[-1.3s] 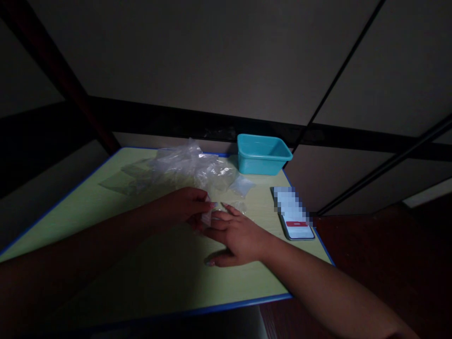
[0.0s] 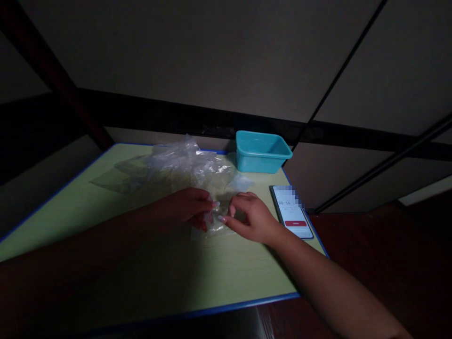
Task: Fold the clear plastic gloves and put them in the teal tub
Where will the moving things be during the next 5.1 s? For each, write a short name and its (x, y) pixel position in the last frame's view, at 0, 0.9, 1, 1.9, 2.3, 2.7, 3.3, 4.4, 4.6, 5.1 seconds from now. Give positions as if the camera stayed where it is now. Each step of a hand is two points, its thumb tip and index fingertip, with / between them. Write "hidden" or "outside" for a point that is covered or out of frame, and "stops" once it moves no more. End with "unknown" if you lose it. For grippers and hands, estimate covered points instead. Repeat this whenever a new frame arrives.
clear plastic glove: (218, 220) (218, 222) (218, 222) (218, 217) (224, 218) (227, 218) (233, 220) stops
left hand: (222, 206)/(210, 212) (216, 184)/(216, 214) (218, 187)/(214, 212) (205, 210)/(211, 200) (206, 209)/(212, 199) (212, 215)/(217, 201) (218, 227)/(234, 213) (220, 235)/(233, 216) (220, 241)/(236, 224) (220, 245)/(235, 231)
right hand: (222, 220)/(231, 219) (220, 211)/(223, 220) (221, 210)/(227, 225) (234, 196)/(226, 215) (238, 193)/(233, 213) (241, 200)/(242, 218) unknown

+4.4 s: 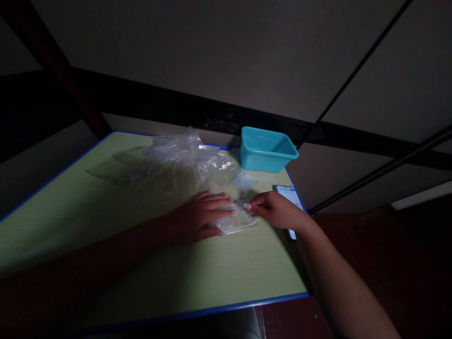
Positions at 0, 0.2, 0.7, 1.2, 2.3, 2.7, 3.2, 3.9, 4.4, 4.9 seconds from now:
clear plastic glove: (235, 218) (237, 218) (238, 219) (238, 218) (223, 220) (222, 219) (222, 220) (225, 221) (225, 219) (219, 219)
left hand: (222, 233)/(236, 214) (222, 239)/(238, 222) (222, 243)/(237, 230) (222, 245)/(237, 230) (213, 288)/(216, 246) (221, 275)/(217, 237) (235, 285)/(219, 240) (237, 260)/(226, 223) (225, 259)/(230, 222) (195, 266)/(219, 233)
right hand: (245, 208)/(256, 220) (246, 208)/(256, 219) (245, 210)/(255, 222) (248, 207)/(249, 205) (217, 252)/(227, 198) (217, 255)/(227, 197) (218, 255)/(226, 198) (220, 251)/(225, 198) (217, 258)/(226, 200) (217, 260)/(222, 200)

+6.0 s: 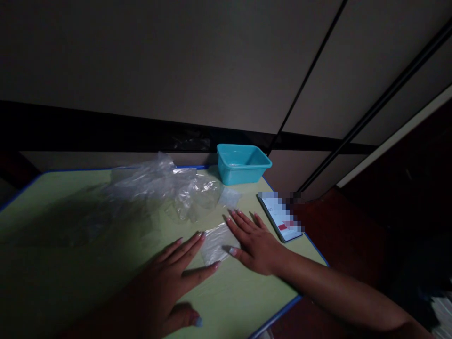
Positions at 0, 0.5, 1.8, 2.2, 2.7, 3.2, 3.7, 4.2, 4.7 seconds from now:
clear plastic glove: (218, 243) (217, 245) (214, 275) (207, 274) (211, 287) (215, 278) (219, 268) stops
left hand: (194, 318)/(218, 266) (192, 297)/(203, 271) (195, 308)/(215, 297) (192, 279)/(205, 263) (201, 292)/(205, 297) (199, 300)/(211, 286) (201, 275)/(214, 249) (203, 274)/(213, 242) (205, 279)/(219, 259)
right hand: (228, 254)/(225, 219) (228, 251)/(228, 213) (217, 300)/(211, 248) (215, 319)/(206, 260) (219, 327)/(213, 261) (229, 311)/(214, 293) (232, 279)/(231, 252) (230, 269)/(229, 269) (230, 256)/(231, 258)

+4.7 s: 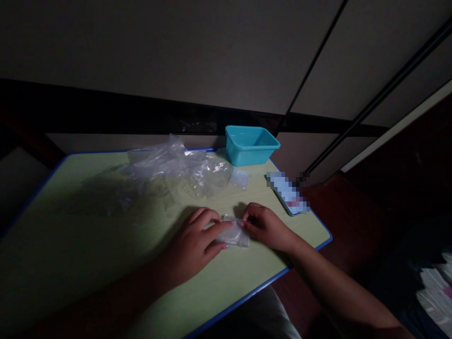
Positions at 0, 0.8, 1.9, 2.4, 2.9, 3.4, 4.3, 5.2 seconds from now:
clear plastic glove: (234, 233) (233, 228) (237, 227) (239, 230) hidden hidden (236, 228) (224, 229)
left hand: (223, 242)/(234, 226) (231, 277)/(244, 242) (230, 267)/(245, 241) (227, 256)/(239, 228) (214, 243)/(215, 199) (215, 239)/(217, 198) (228, 255)/(231, 226) (211, 230)/(215, 200)
right hand: (243, 225)/(243, 226) (244, 223)/(247, 225) (247, 283)/(239, 239) (248, 284)/(238, 241) (208, 252)/(203, 212) (206, 255)/(195, 227) (240, 203)/(237, 177) (227, 261)/(208, 237)

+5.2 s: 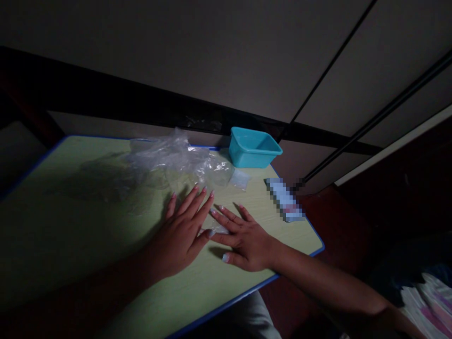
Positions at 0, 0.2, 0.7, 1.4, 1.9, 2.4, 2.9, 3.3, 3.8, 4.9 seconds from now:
clear plastic glove: (221, 227) (219, 225) (234, 230) (235, 229) (234, 229) (234, 230) (236, 229) (235, 225) (233, 220) (219, 211)
left hand: (209, 227)/(215, 197) (208, 223)/(214, 197) (221, 275)/(239, 245) (225, 278)/(242, 246) (226, 278)/(243, 245) (226, 278)/(243, 244) (226, 279)/(243, 245) (221, 239)/(230, 220) (213, 209)/(215, 216) (204, 204)/(210, 193)
right hand: (221, 260)/(204, 234) (225, 252)/(211, 224) (256, 212)/(260, 222) (246, 217)/(251, 224) (238, 217)/(250, 228) (231, 218)/(236, 221) (234, 218)/(238, 218) (238, 218)/(242, 217) (236, 212)/(242, 214) (231, 205)/(233, 210)

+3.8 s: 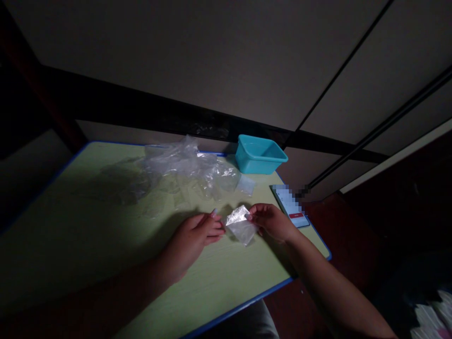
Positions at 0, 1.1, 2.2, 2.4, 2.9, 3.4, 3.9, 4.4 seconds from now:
clear plastic glove: (241, 225) (229, 216) (239, 215) (238, 218) (231, 219) (217, 222) (217, 219) (222, 221)
left hand: (223, 214)/(224, 220) (216, 208)/(220, 198) (237, 271)/(255, 241) (235, 254)/(238, 217) (219, 219)/(225, 208) (219, 215)/(220, 198) (219, 212)/(221, 196) (223, 211)/(224, 200)
right hand: (244, 217)/(249, 220) (241, 210)/(243, 215) (249, 213)/(252, 220) (246, 215)/(250, 222) (242, 217)/(244, 225) (222, 225)/(226, 231) (218, 234)/(211, 242) (225, 229)/(229, 231)

